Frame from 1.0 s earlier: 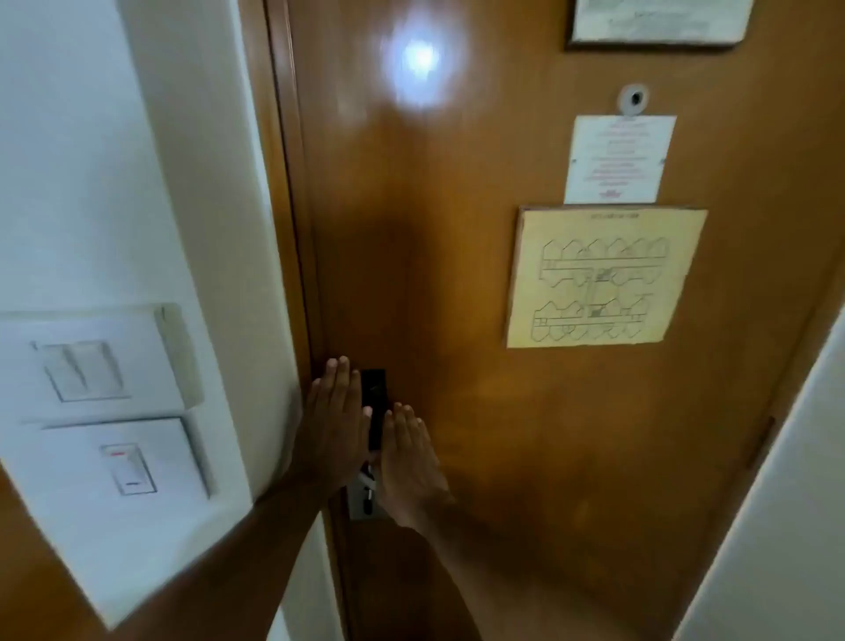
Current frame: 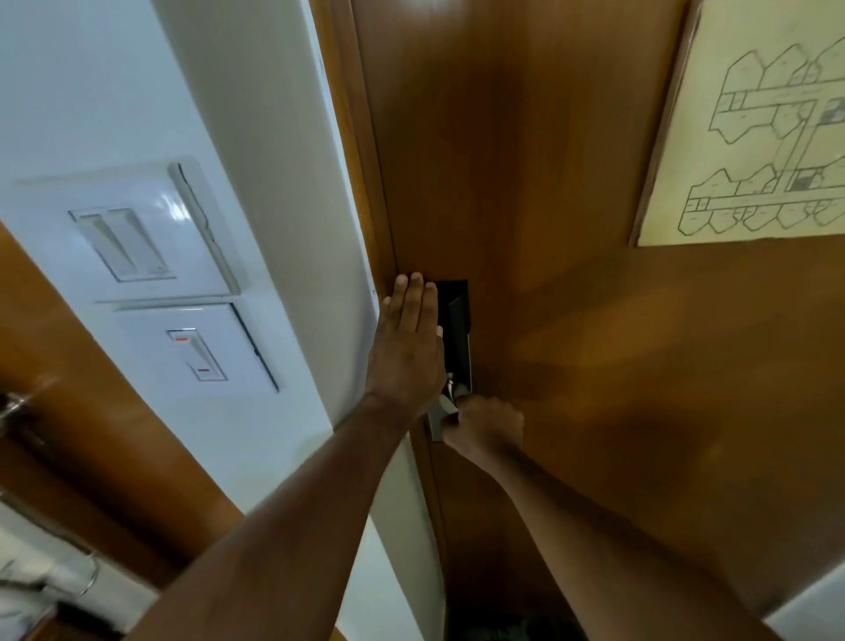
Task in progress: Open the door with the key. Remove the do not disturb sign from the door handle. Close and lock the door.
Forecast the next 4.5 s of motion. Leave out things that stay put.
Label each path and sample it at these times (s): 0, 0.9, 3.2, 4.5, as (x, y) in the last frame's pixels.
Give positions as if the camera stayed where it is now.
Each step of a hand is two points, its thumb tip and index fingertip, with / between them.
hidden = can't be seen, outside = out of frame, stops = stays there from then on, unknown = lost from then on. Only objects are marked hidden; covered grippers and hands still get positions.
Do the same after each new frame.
brown wooden door: (607, 291) (779, 513) outside (627, 304)
white do not disturb sign: hidden outside (335, 563) (283, 422)
left hand: (437, 325)/(424, 284) outside/(350, 560) (314, 517)/(329, 502) (247, 410)/(247, 414)
right hand: (449, 411)/(457, 409) outside unknown

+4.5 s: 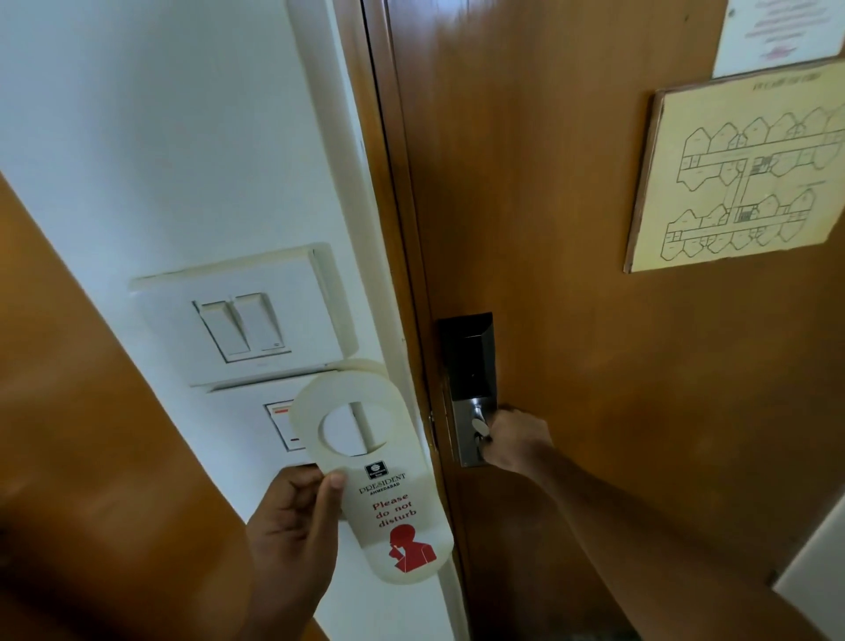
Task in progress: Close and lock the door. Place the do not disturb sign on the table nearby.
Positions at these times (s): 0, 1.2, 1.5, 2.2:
brown wooden door: (627, 324) (677, 366) stops
white do not disturb sign: (378, 476) outside outside outside
left hand: (333, 471)/(335, 475) outside/(747, 558) outside outside
right hand: (485, 445)/(496, 446) outside unknown

